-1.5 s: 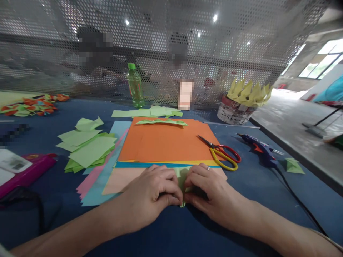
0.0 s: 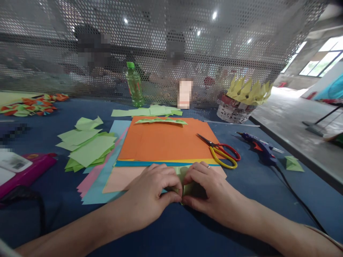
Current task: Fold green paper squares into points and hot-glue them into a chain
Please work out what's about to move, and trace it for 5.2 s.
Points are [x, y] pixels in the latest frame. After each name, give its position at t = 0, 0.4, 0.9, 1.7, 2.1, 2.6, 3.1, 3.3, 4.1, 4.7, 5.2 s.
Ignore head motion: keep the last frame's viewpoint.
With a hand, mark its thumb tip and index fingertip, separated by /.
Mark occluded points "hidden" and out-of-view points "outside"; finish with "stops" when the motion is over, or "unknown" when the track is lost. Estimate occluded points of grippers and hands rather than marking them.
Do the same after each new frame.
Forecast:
left hand: [179, 196]/[175, 199] [183, 191]/[181, 190] [180, 197]/[178, 189] [180, 197]/[177, 194] [182, 196]/[177, 194] [175, 192]/[178, 184] [176, 191]/[174, 176] [172, 187]/[173, 175] [162, 179]/[171, 167] [187, 213]/[191, 198] [194, 246]/[196, 206]
right hand: [186, 197]/[187, 191] [187, 201]/[186, 190] [189, 194]/[187, 187] [191, 192]/[190, 189] [190, 193]/[190, 189] [183, 199]/[185, 182] [183, 202]/[184, 179] [184, 202]/[184, 179] [184, 202]/[185, 180] [184, 199]/[185, 180] [192, 184]/[196, 186]

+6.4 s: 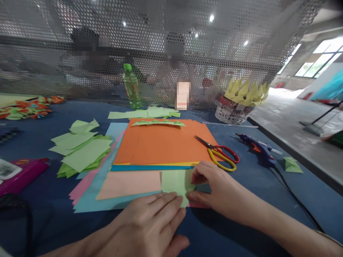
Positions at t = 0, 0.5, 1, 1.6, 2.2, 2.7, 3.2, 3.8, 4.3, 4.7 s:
light green folded paper square: [178, 186] [178, 185] [178, 185] [186, 167] [180, 176] [179, 181] stops
left hand: [188, 238]/[189, 217] [188, 234]/[188, 215] [190, 238]/[188, 217] [184, 228]/[190, 211] [181, 201]/[177, 183] [179, 202]/[178, 195] [175, 206]/[178, 201] [174, 207]/[177, 206] [178, 207]/[178, 202] [180, 209]/[179, 197]
right hand: [192, 192]/[195, 186] [203, 186]/[196, 183] [186, 176]/[184, 163] [203, 167]/[192, 171] [196, 191]/[179, 179] [185, 192]/[190, 193] [183, 186]/[189, 189] [182, 185]/[189, 187] [183, 184]/[189, 187] [184, 185]/[191, 183]

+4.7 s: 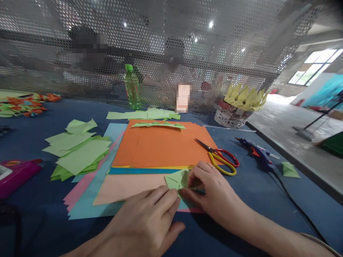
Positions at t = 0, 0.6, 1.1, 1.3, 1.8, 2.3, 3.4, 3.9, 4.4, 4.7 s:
light green folded paper square: [179, 183] [179, 184] [179, 184] [179, 184] [179, 184] [179, 183] [184, 170] [180, 175] [179, 183] [177, 181]
left hand: [182, 215]/[180, 202] [183, 220]/[179, 208] [181, 217]/[181, 210] [179, 217]/[178, 214] [181, 217]/[182, 207] [181, 219]/[179, 210] [184, 213]/[187, 200] [180, 203]/[181, 190] [184, 213]/[179, 198] [183, 211]/[178, 201]
right hand: [185, 189]/[192, 187] [184, 189]/[196, 187] [184, 189]/[194, 187] [184, 189]/[194, 187] [184, 190]/[193, 186] [191, 189]/[194, 183] [203, 167]/[198, 168] [199, 186]/[186, 183] [190, 196]/[188, 195] [186, 185]/[191, 190]

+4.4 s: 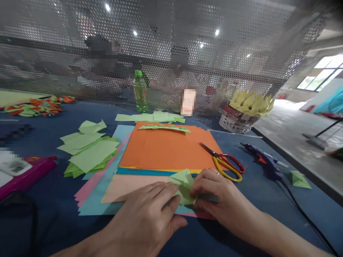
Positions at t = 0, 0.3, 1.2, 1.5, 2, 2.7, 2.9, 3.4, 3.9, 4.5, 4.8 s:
light green folded paper square: [183, 186] [182, 184] [180, 184] [181, 182] [181, 183] [181, 183] [181, 184] [179, 185] [183, 188] [187, 192] [188, 191]
left hand: [189, 216]/[183, 201] [187, 214]/[182, 204] [185, 210]/[181, 202] [187, 216]/[187, 194] [187, 235]/[181, 202] [189, 232]/[179, 209] [190, 230]/[180, 210] [186, 234]/[178, 208] [189, 226]/[181, 209] [192, 222]/[183, 201] [191, 223]/[182, 202]
right hand: [195, 200]/[193, 199] [191, 188]/[196, 194] [189, 186]/[195, 189] [191, 186]/[195, 190] [189, 187]/[196, 186] [193, 188]/[196, 183] [192, 191]/[194, 181] [190, 190]/[179, 184] [195, 198]/[192, 201] [195, 198]/[191, 204] [196, 204]/[191, 210]

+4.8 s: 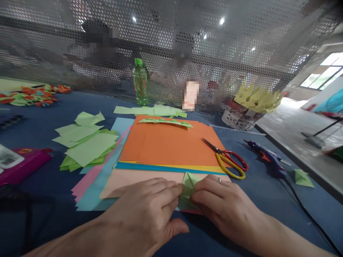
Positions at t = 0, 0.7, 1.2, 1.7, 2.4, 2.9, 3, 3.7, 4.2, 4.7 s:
left hand: [195, 222]/[184, 199] [193, 221]/[186, 196] [192, 223]/[185, 195] [192, 220]/[186, 194] [193, 223]/[184, 198] [196, 230]/[187, 202] [196, 235]/[185, 204] [197, 237]/[187, 202] [197, 234]/[185, 198] [196, 232]/[182, 199]
right hand: [198, 202]/[193, 208] [198, 201]/[190, 203] [197, 199]/[192, 204] [201, 202]/[194, 211] [200, 206]/[196, 216] [202, 209]/[196, 218] [204, 209]/[198, 218] [210, 207]/[203, 216] [208, 211]/[205, 221] [212, 186]/[199, 186]

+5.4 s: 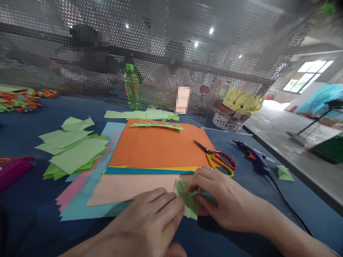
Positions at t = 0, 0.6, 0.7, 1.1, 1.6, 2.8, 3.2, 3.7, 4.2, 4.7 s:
left hand: [193, 244]/[187, 211] [193, 244]/[185, 213] [193, 244]/[184, 213] [192, 247]/[186, 217] [189, 252]/[184, 220] [194, 250]/[189, 217] [195, 256]/[192, 216] [193, 254]/[190, 215] [193, 256]/[192, 215] [194, 253]/[189, 218]
right hand: [201, 195]/[192, 196] [199, 205]/[197, 206] [198, 205]/[196, 206] [196, 203]/[191, 211] [198, 210]/[200, 218] [197, 210]/[195, 219] [198, 208]/[194, 214] [207, 206]/[203, 215] [186, 205]/[196, 198] [188, 198]/[194, 194]

